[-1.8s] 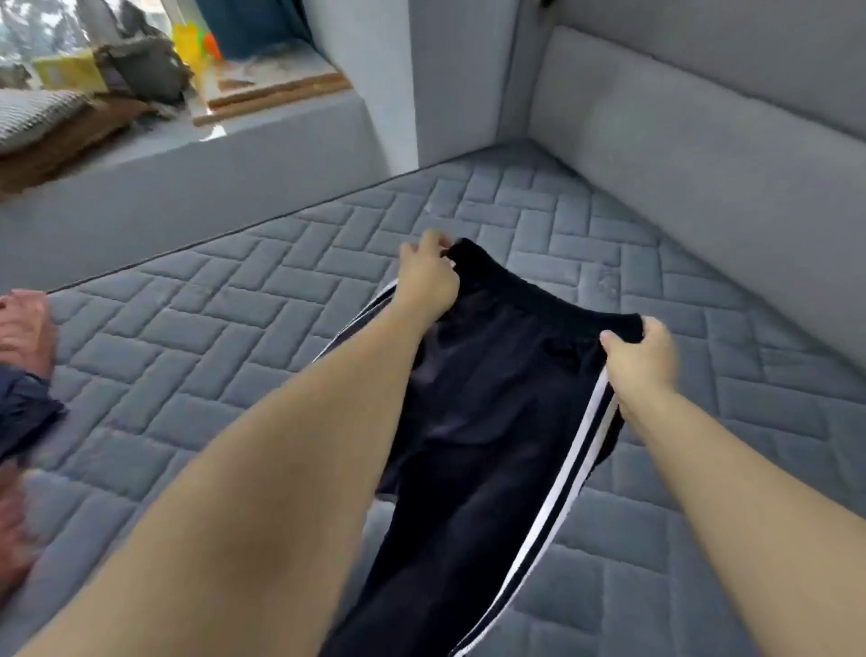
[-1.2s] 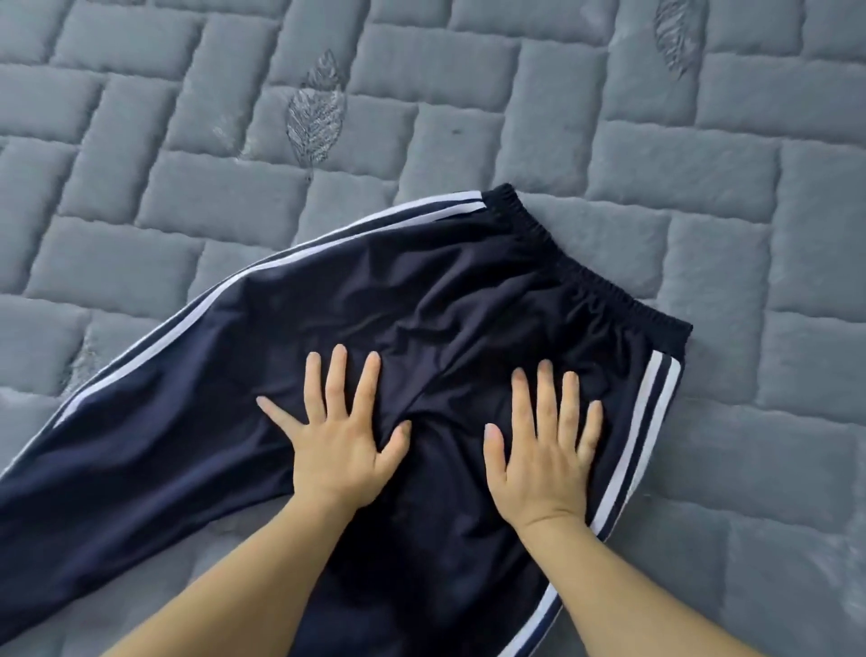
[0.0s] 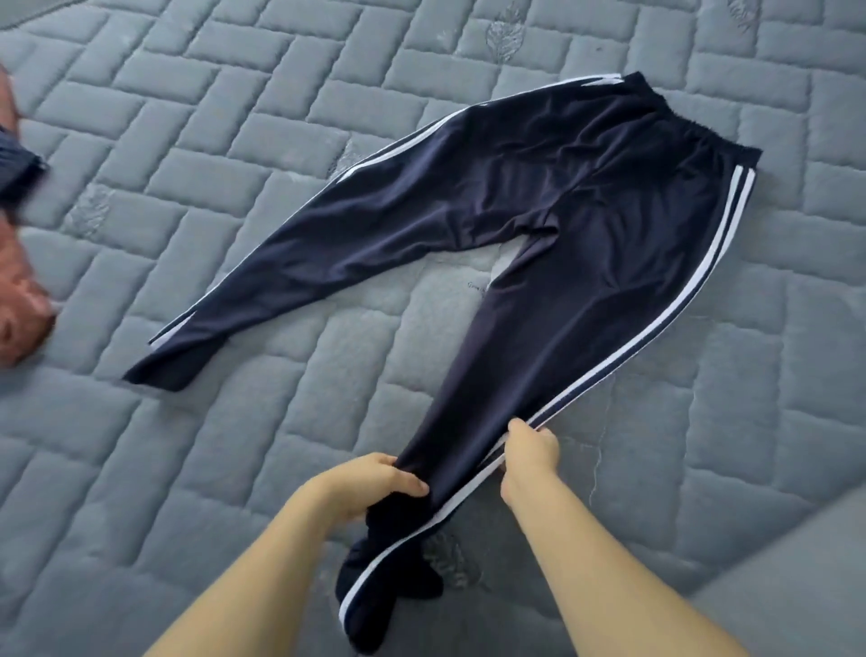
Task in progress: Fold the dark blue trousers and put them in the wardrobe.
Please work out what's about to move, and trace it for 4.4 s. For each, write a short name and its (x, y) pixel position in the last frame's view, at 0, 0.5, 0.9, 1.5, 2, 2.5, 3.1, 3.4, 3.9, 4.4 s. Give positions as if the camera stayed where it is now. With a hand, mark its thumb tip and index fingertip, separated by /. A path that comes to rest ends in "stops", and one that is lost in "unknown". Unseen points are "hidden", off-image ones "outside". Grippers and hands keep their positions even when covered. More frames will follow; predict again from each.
dark blue trousers with white stripes: (562, 230) (524, 255) (514, 252) (482, 253) (476, 229) (438, 248) (480, 383) (482, 386) (502, 357) (532, 330)
left hand: (430, 500)/(426, 495) (296, 484)/(289, 484) (187, 582)/(209, 588) (172, 373)/(169, 359) (226, 370)/(208, 366) (231, 460)/(219, 454) outside (440, 515)/(435, 499) (570, 343)/(590, 291) (620, 306)/(625, 271)
right hand: (511, 428)/(517, 425) (452, 462)/(455, 456) (432, 530)/(450, 524) (298, 316)/(309, 318) (310, 282)/(314, 282) (331, 223)/(349, 264) (524, 405)/(518, 407) (558, 348)/(560, 352) (543, 196)/(591, 198) (677, 150)/(668, 147)

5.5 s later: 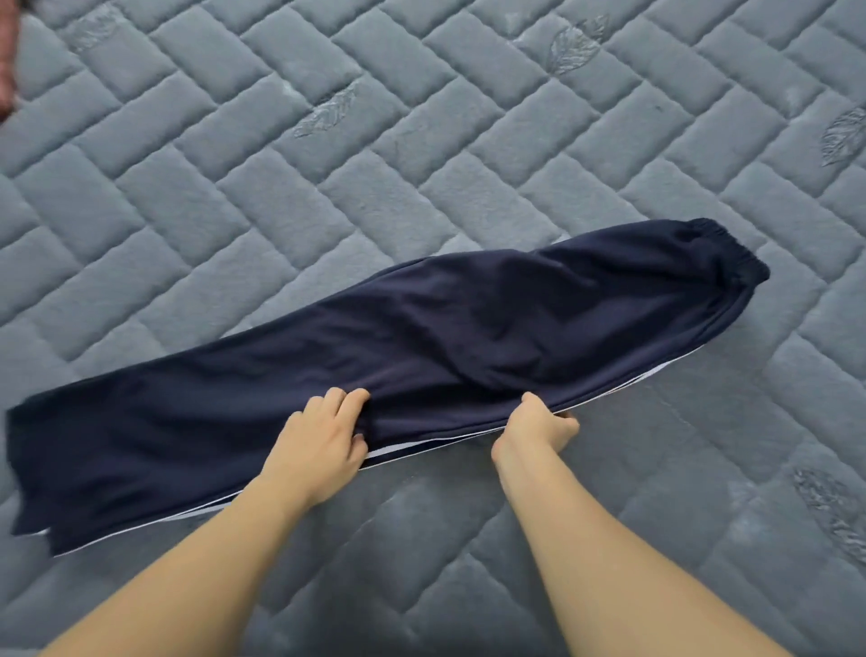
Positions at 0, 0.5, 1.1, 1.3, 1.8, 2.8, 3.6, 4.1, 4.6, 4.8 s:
dark blue trousers with white stripes: (406, 352) (376, 374) (314, 390) (302, 393) (276, 394) (255, 401) (568, 334) (546, 328) (546, 343) (497, 389)
left hand: (361, 434)/(362, 395) (106, 531)/(133, 510) (37, 456)/(22, 463) (9, 457)/outside (23, 424)/(29, 428) outside/(11, 398) (647, 192)/(629, 194) (452, 311)/(438, 269) (409, 304)/(397, 305) (370, 361)/(353, 363)
right hand: (525, 399)/(551, 405) (274, 478)/(291, 469) (124, 538)/(165, 507) (71, 530)/(100, 513) (77, 530)/(36, 566) (24, 516)/outside (669, 351)/(637, 340) (543, 407)/(537, 420) (492, 436)/(473, 447) (484, 496)/(474, 515)

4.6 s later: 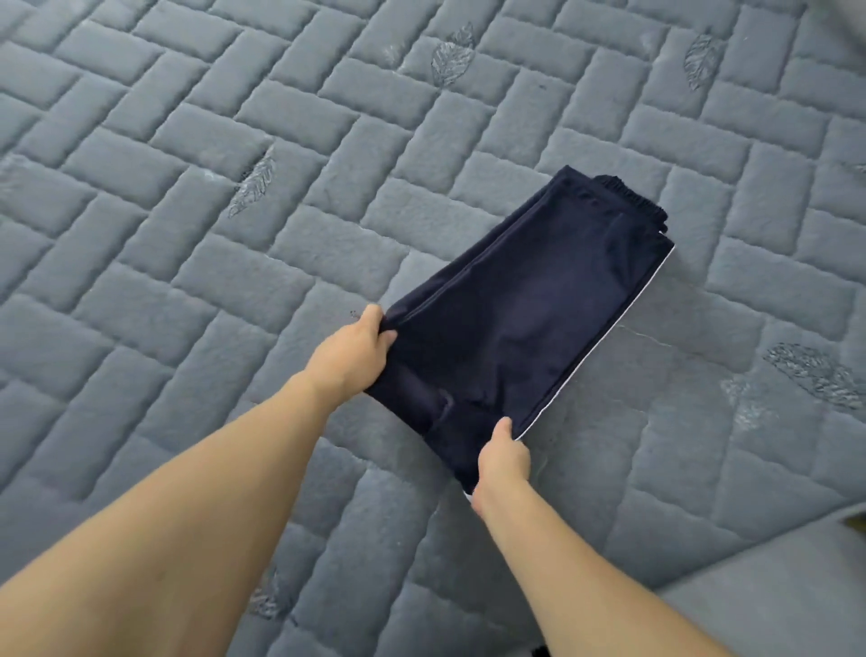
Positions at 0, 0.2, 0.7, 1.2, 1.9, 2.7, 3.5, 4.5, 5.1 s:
dark blue trousers with white stripes: (521, 318) (498, 365) (485, 398) (491, 443) (502, 385) (501, 396) outside hidden hidden
left hand: (389, 328)/(378, 333) (372, 392)/(357, 399) (346, 545)/(382, 496) outside/(392, 549) (532, 324)/(504, 262) (527, 329)/(508, 269) unknown
right hand: (504, 419)/(492, 436) (517, 474)/(515, 496) (481, 570)/(532, 529) (513, 608)/(506, 597) (589, 311)/(630, 330) (579, 314)/(600, 333) unknown

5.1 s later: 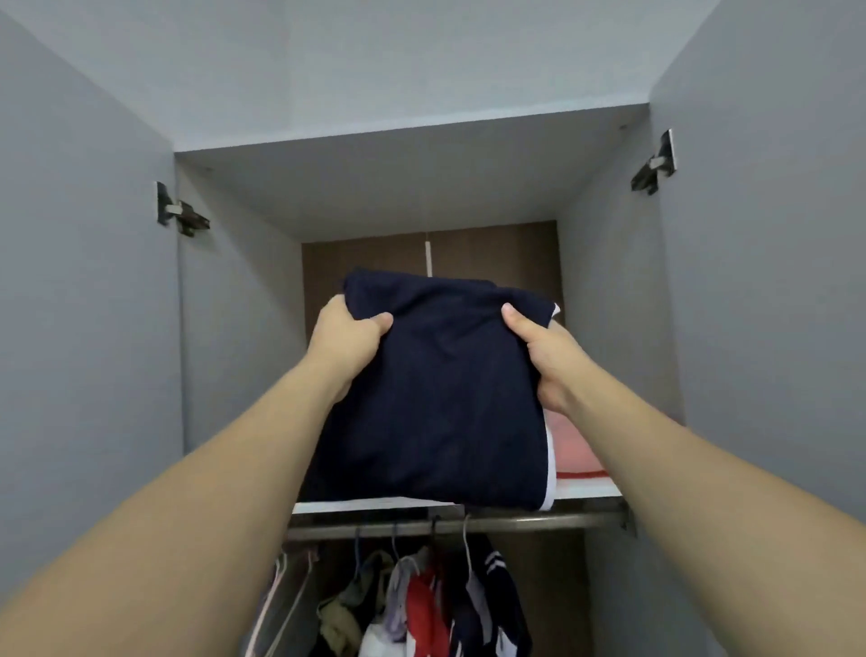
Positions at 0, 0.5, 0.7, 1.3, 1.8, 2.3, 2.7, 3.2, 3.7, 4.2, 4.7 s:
dark blue trousers with white stripes: (440, 393) (495, 330) (494, 329) (536, 388) (529, 396) (530, 397) (536, 383) (508, 366) (508, 366) hidden hidden
left hand: (388, 314)/(375, 305) (457, 284)/(441, 281) (460, 294)/(449, 290) (503, 368)/(500, 372) (500, 381)/(496, 385) (500, 383)/(497, 384) (496, 365)/(478, 361) (516, 318)/(503, 295) (784, 206)/(738, 146) unknown
right hand: (498, 305)/(494, 306) (536, 261)/(557, 261) (532, 268)/(554, 268) (558, 348)/(571, 339) (550, 352)/(548, 343) (557, 366)/(560, 374) (549, 349)/(554, 348) (558, 301)/(566, 272) outside unknown

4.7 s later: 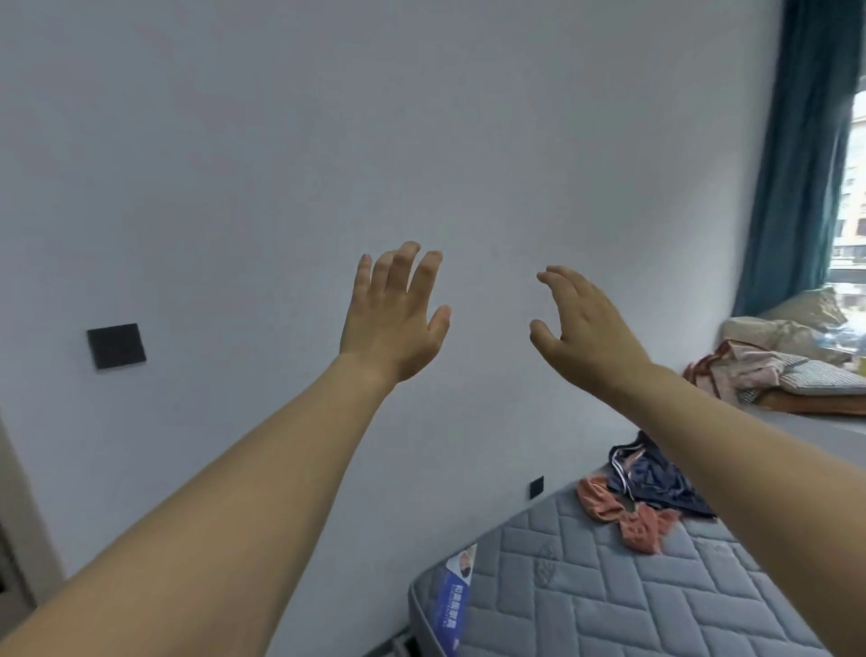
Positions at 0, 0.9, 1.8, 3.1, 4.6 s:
shiny navy trousers with white stripes: (656, 481) (656, 481) (664, 474) (653, 501) (660, 547)
left hand: (443, 305)/(430, 252) (598, 432)/(599, 418) (643, 514)/(648, 509) (628, 558)/(633, 545) (628, 602)/(631, 592)
right hand: (537, 318)/(543, 270) (663, 459)/(669, 451) (670, 552)/(683, 547) (680, 550)/(699, 547) (715, 646)/(714, 631)

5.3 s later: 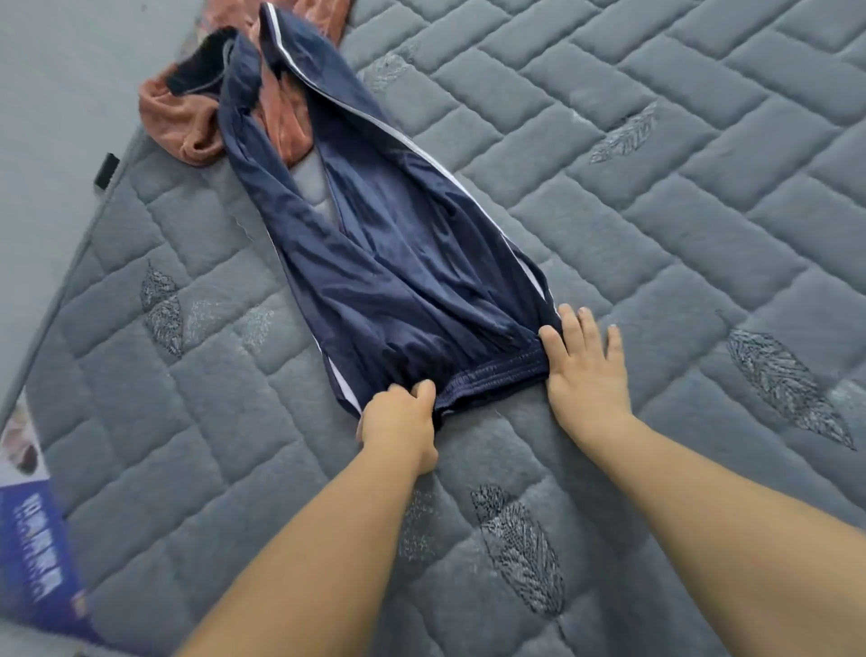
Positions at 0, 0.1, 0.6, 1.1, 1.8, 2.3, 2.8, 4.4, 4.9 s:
shiny navy trousers with white stripes: (379, 244) (378, 240) (405, 264) (785, 424) outside outside outside outside (849, 417)
left hand: (414, 437)/(415, 393) (414, 433)/(416, 388) (437, 459)/(431, 425) outside (855, 494)/(836, 477) (461, 414)/(471, 384) (331, 588)/(330, 540) (581, 452)/(565, 411) (853, 403)/(837, 411)
right hand: (562, 361)/(545, 325) (560, 358)/(545, 309) (567, 354)/(549, 309) outside outside (611, 470)/(607, 454) (588, 566)/(606, 528) (731, 530)/(719, 545) outside

